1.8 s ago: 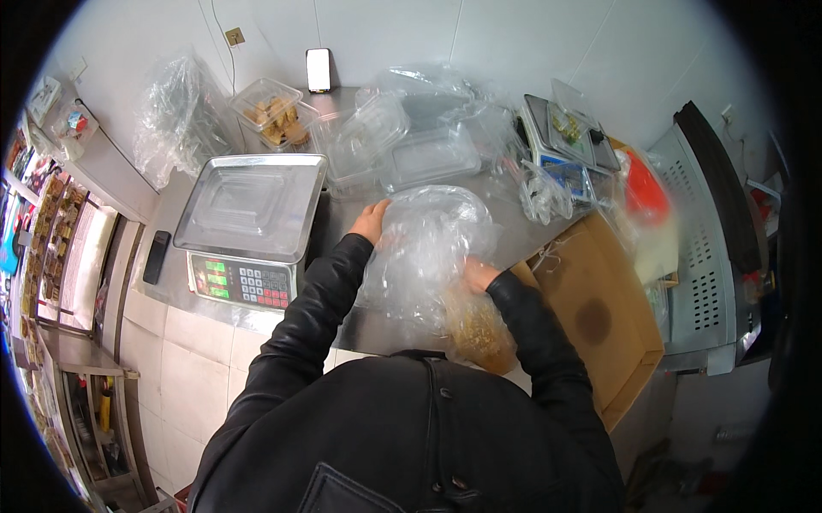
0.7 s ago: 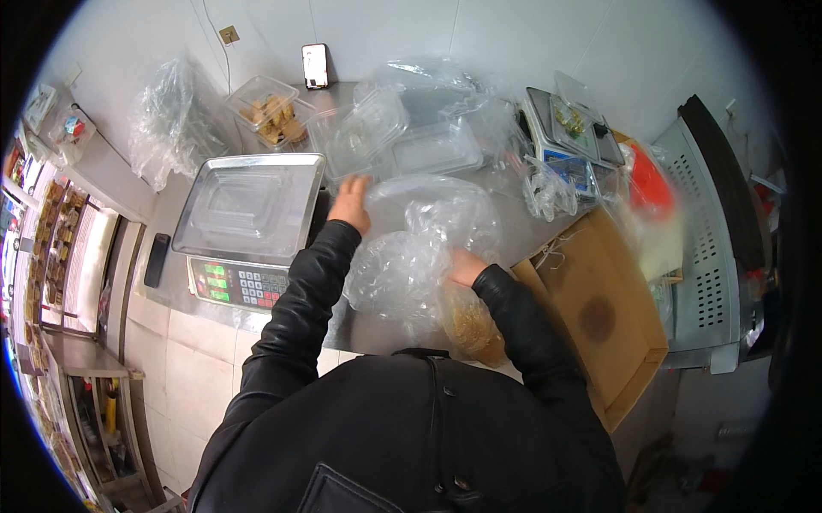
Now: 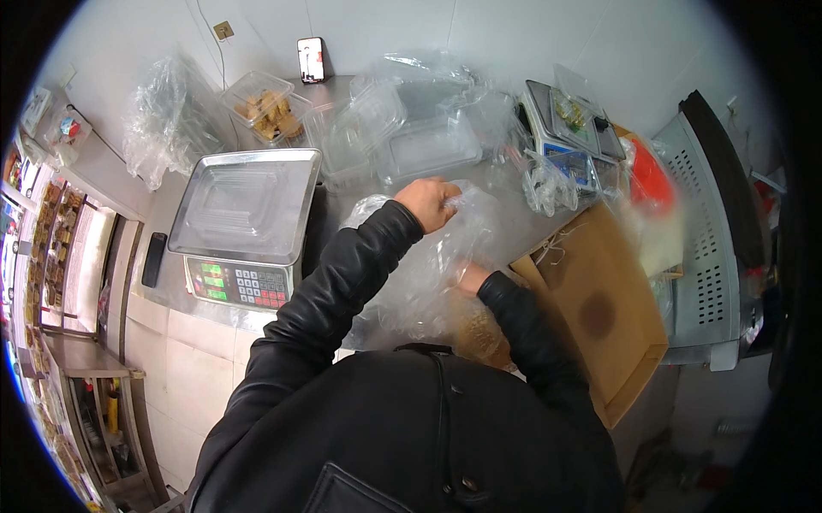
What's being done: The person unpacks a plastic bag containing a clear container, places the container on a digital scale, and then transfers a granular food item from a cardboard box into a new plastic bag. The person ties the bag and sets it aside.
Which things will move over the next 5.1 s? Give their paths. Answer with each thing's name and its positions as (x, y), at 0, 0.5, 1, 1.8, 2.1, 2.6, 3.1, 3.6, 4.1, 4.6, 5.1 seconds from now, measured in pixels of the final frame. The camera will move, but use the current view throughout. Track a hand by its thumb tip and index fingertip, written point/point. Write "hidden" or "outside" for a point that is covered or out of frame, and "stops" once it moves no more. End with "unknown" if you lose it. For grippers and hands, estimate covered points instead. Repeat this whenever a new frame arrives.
large clear plastic bag: (430, 263) (467, 216) (471, 218) (471, 211) (463, 206) (452, 220) (457, 211) (456, 249) stops
clear plastic bag with golden food crumbs: (479, 331) (471, 308) (471, 266) (437, 254) (427, 256) (431, 256) (426, 237) (421, 210) (438, 212) (467, 202) (479, 184)
left hand: (438, 204)/(446, 189) (420, 274)/(448, 254) (405, 340)/(425, 320) (383, 255)/(392, 250) (375, 259)/(371, 252) (403, 325)/(388, 303) (374, 263)/(379, 250) (419, 183)/(412, 181) (493, 234)/(484, 207) (407, 184)/(402, 166) (391, 147)/(395, 142)
right hand: (448, 283)/(444, 276) (488, 232)/(489, 221) (484, 254)/(487, 240) (470, 252)/(470, 239) (471, 249)/(472, 234) (470, 249)/(470, 233) (465, 288)/(458, 271) (512, 369)/(495, 366) (478, 232)/(487, 216) (546, 181)/(530, 173) (577, 164)/(561, 154)

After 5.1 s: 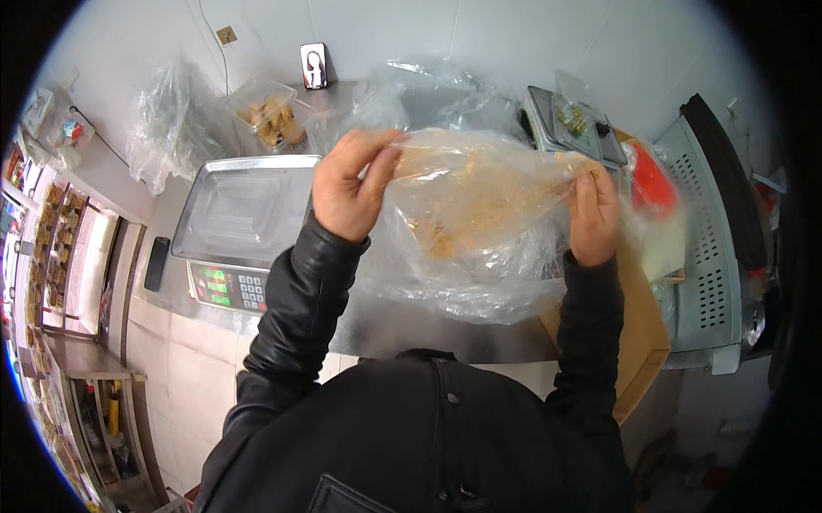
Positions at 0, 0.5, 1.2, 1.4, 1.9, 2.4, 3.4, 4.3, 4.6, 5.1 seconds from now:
large clear plastic bag: (462, 269) (462, 269) (462, 269) (462, 269) (462, 269) (462, 269) (462, 269) (462, 269) (451, 237) (452, 239)
clear plastic bag with golden food crumbs: (482, 192) (461, 205) (461, 204) (457, 207) (462, 202) (455, 202) (463, 202) (458, 180) (491, 149) (543, 149)
left hand: (394, 155)/(398, 151) (427, 141)/(417, 136) (415, 171)/(411, 161) (423, 171)/(414, 170) (448, 176)/(439, 171) (400, 162)/(413, 152) (437, 183)/(438, 161) (426, 263)/(412, 197) (394, 254)/(414, 235) (394, 268)/(424, 257)
right hand: (579, 172)/(563, 162) (517, 181)/(520, 169) (531, 149)/(533, 149) (536, 144)/(545, 132) (480, 197)/(490, 188) (522, 172)/(522, 178) (528, 173)/(528, 153) (536, 147)/(536, 167) (583, 122)/(576, 142) (656, 108)/(641, 101)

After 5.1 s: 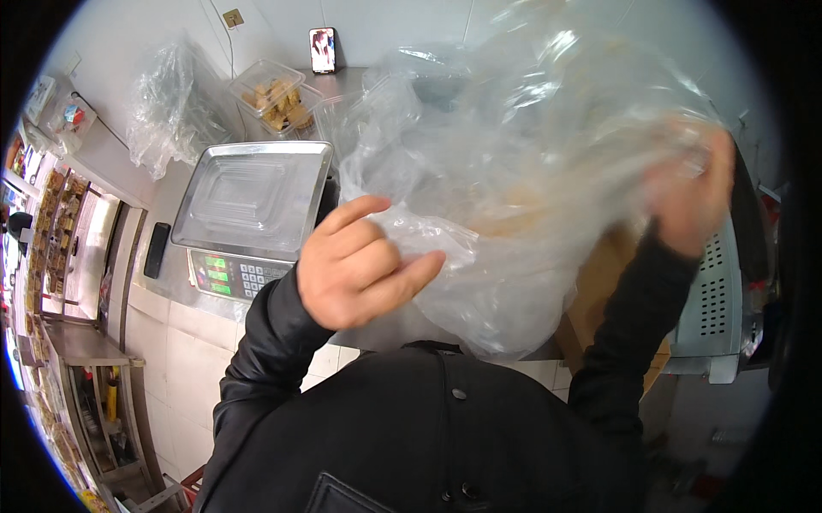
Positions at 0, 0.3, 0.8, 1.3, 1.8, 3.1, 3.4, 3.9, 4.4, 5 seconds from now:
large clear plastic bag: (495, 250) (498, 255) (496, 273) (478, 270) (474, 267) (455, 261) (465, 252) (472, 272) (440, 270) (440, 270)
clear plastic bag with golden food crumbs: (565, 147) (582, 172) (532, 245) (574, 196) (591, 177) (456, 168) (480, 159) (507, 205) (487, 251) (458, 302)
left hand: (408, 266)/(441, 256) (392, 252)/(331, 174) (428, 213)/(440, 199) (417, 214)/(427, 183) (405, 197)/(413, 173) (340, 164)/(338, 123) (335, 145)/(347, 133) (393, 187)/(417, 155) (460, 260)/(469, 203) (432, 289)/(449, 264)
right hand: (682, 117)/(668, 108) (694, 152)/(682, 147) (587, 271)/(571, 250) (677, 183)/(667, 161) (709, 171)/(693, 147) (604, 176)/(593, 174) (623, 172)/(611, 163) (641, 169)/(631, 155) (536, 189)/(522, 176) (518, 207)/(510, 195)

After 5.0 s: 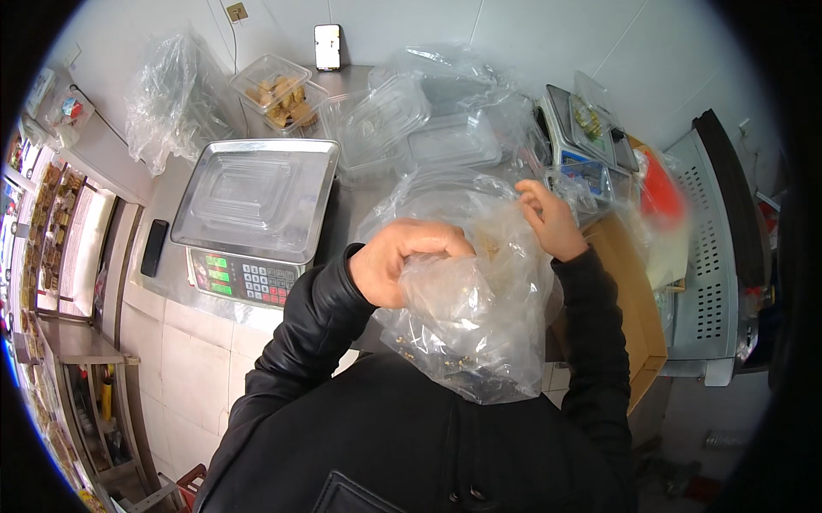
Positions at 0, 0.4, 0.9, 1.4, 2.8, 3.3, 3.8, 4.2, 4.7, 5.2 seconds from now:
large clear plastic bag: (437, 205) (454, 213) (455, 225) (450, 211) (487, 304) (502, 286) (490, 274) (452, 245) (449, 233) (466, 255)
clear plastic bag with golden food crumbs: (475, 308) (474, 303) (471, 286) (479, 296) (420, 236) (420, 283) (438, 277) (451, 296) (449, 304) (466, 284)
left hand: (450, 294)/(468, 270) (449, 288)/(462, 263) (446, 268)/(454, 240) (457, 276)/(474, 249) (314, 226)/(332, 199) (356, 223)/(372, 231) (366, 212)/(386, 189) (298, 255)/(382, 190) (458, 278)/(471, 262) (377, 212)/(389, 202)
right hand: (525, 212)/(518, 200) (550, 227)/(541, 228) (546, 270)/(539, 272) (489, 259)/(482, 232) (544, 231)/(536, 220) (494, 250)/(484, 234) (523, 221)/(518, 216) (548, 211)/(543, 201) (523, 224)/(518, 203) (564, 217)/(550, 208)

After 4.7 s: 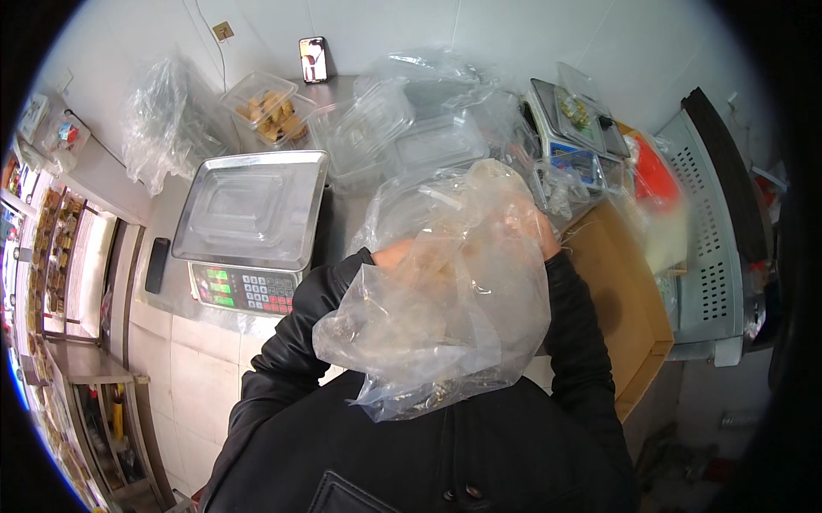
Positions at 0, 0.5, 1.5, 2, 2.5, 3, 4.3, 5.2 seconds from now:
large clear plastic bag: (437, 231) (453, 249) (466, 262) (464, 261) (442, 267) (453, 261) (523, 247) (536, 239)
clear plastic bag with golden food crumbs: (443, 301) (462, 281) (465, 282) (457, 280) (433, 293) (445, 312) (490, 236) (570, 230)
left hand: (447, 274)/(461, 257) (363, 215)/(373, 204) (399, 202)/(408, 200) (369, 179)/(385, 187) (357, 193)/(372, 191) (405, 228)/(406, 247) (407, 138)/(449, 127) (437, 224)/(442, 209)
right hand: (512, 217)/(506, 198) (554, 207)/(540, 200) (551, 212)/(539, 207) (546, 222)/(538, 217) (503, 254)/(498, 238) (530, 213)/(538, 190) (645, 137)/(643, 117) (711, 124)/(701, 105)

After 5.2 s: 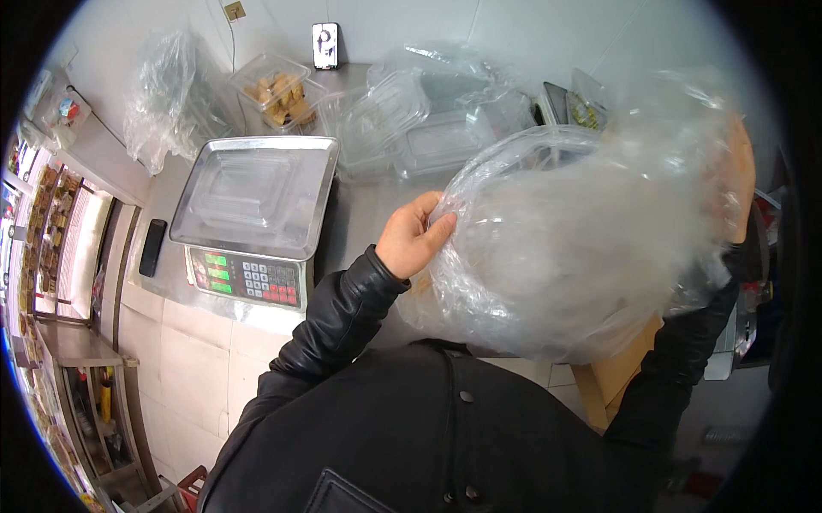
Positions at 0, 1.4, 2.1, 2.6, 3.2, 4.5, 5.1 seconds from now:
large clear plastic bag: (552, 244) (558, 212) (552, 221) (545, 239) (527, 247) (489, 247) (491, 225)
clear plastic bag with golden food crumbs: (584, 237) (557, 238) (553, 240) (558, 226) (524, 246) (480, 227) (478, 202)
left hand: (453, 221)/(457, 206) (442, 198)/(447, 169) (453, 216)/(478, 180) (462, 236)/(486, 227) (429, 213)/(445, 202) (443, 220)/(458, 190) (416, 199)/(424, 158)
right hand: (726, 149)/(717, 130) (731, 132)/(728, 113) (604, 214)/(601, 142) (463, 267)/(463, 264) (581, 198)/(578, 194) (546, 219)/(537, 206) (574, 207)/(561, 184)

